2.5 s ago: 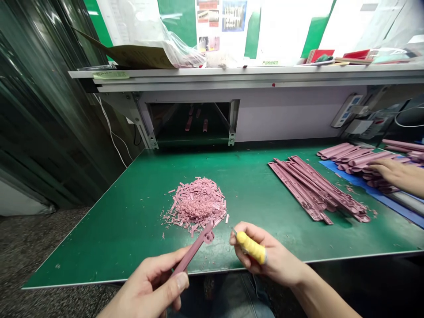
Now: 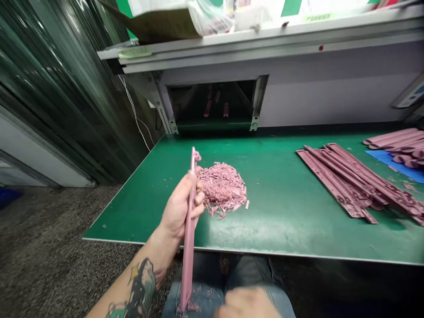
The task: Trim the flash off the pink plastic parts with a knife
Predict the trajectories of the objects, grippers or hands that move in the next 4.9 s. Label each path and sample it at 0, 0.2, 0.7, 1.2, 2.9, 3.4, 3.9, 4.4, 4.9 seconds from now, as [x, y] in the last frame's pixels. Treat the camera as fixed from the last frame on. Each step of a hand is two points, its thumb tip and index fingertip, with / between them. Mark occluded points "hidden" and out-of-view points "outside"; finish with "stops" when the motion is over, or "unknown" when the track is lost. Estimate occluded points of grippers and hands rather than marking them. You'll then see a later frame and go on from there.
red-handled trimming knife: [244, 223] [243, 226] [230, 211] [239, 225] [248, 233] [235, 209] [250, 225] [209, 259] [224, 261]
long pink plastic part: [190, 225] [202, 238] [219, 252] [206, 234] hidden hidden hidden [135, 206] [147, 206]
left hand: [199, 176]/[204, 173] [211, 201]/[212, 195] [224, 222]/[219, 208] [210, 209]/[211, 199] unknown
right hand: outside/[223, 316] [236, 252]/[231, 231] [220, 226]/[236, 225] [223, 259]/[228, 235] [245, 244]/[238, 233] [244, 220]/[234, 207] [254, 233]/[242, 222] [216, 262]/[212, 267] [206, 280]/[206, 254]

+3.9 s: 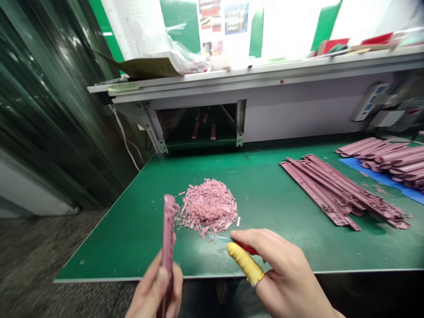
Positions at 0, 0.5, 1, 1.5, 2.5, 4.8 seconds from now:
red-handled trimming knife: [238, 244] [201, 288] [215, 288] [234, 250] [224, 265] [258, 207]
long pink plastic part: hidden [116, 233] [127, 233] [128, 253] [129, 287] [291, 178]
long pink plastic part: [213, 132] [213, 132] [213, 132] [213, 132] [213, 132] [192, 207]
right hand: [242, 253]/[230, 241] [208, 290]/[204, 297] [195, 313]/[196, 281] [233, 259]/[228, 265] [220, 271]/[230, 274] [243, 208]/[224, 209]

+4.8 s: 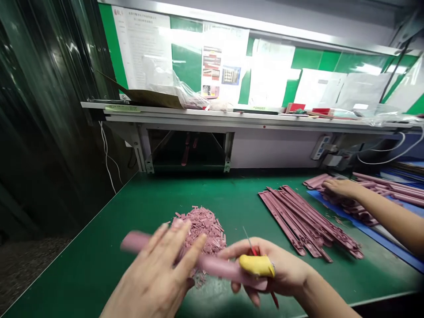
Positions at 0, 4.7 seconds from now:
red-handled trimming knife: [255, 254] outside
long pink plastic part: [195, 261] outside
left hand: [181, 275]/[201, 243] [193, 291]/[193, 282]
right hand: [242, 256]/[220, 254] outside

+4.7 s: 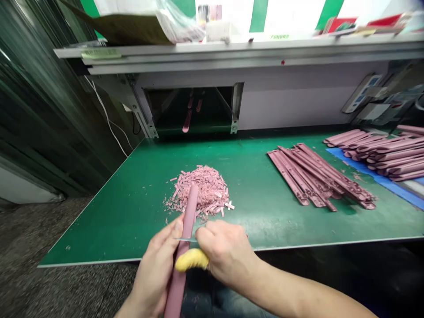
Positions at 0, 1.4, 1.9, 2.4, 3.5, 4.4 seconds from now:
red-handled trimming knife: [195, 240] [230, 311] [193, 242] [208, 227] [216, 246] [196, 239]
long pink plastic part: [183, 252] [174, 255] [179, 255] [178, 245] [135, 252] [78, 256]
left hand: [189, 220]/[191, 216] [178, 199]/[180, 188] [186, 200]/[188, 195] [183, 211]/[185, 202] [104, 246]/[137, 217] [92, 294]/[154, 213]
right hand: [193, 245]/[206, 247] outside [179, 279]/[201, 253] [207, 247]/[200, 246] [217, 253]/[207, 243] [200, 242]/[198, 245]

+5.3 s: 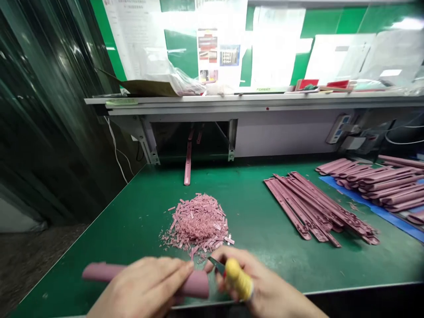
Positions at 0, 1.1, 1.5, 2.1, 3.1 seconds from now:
red-handled trimming knife: [222, 269] [210, 284] [207, 277] [220, 275] [275, 212]
long pink plastic part: [146, 278] outside outside [136, 247] [270, 207]
left hand: [172, 293]/[193, 271] outside/[183, 279] outside/[187, 272] [150, 273]/[183, 269] [190, 163]/[187, 162]
right hand: [217, 284]/[214, 282] [202, 292]/[212, 290] [204, 275]/[210, 283] outside/[209, 275] [272, 216]/[268, 204]

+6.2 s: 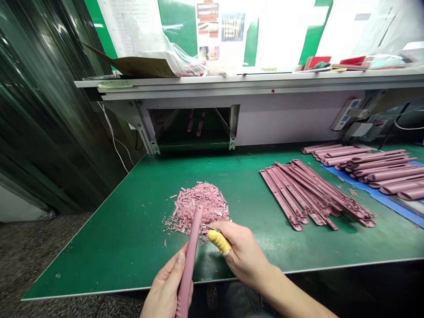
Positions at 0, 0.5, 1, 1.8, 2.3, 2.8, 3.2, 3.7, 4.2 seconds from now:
red-handled trimming knife: [216, 231] [212, 228] [216, 226] [221, 223] [225, 230] [216, 225] outside [222, 233] [216, 233]
long pink plastic part: [189, 263] [194, 274] [172, 261] [199, 264] [187, 274] [189, 289] [175, 278] [188, 266] [197, 270]
left hand: [188, 249]/[194, 244] [193, 256]/[198, 248] [173, 214]/[180, 209] [203, 241]/[205, 231] [197, 250]/[199, 242] [196, 259]/[195, 245] [185, 219]/[187, 208] [191, 249]/[196, 236] [193, 263]/[199, 246]
right hand: [211, 237]/[208, 237] [205, 238]/[217, 240] unknown

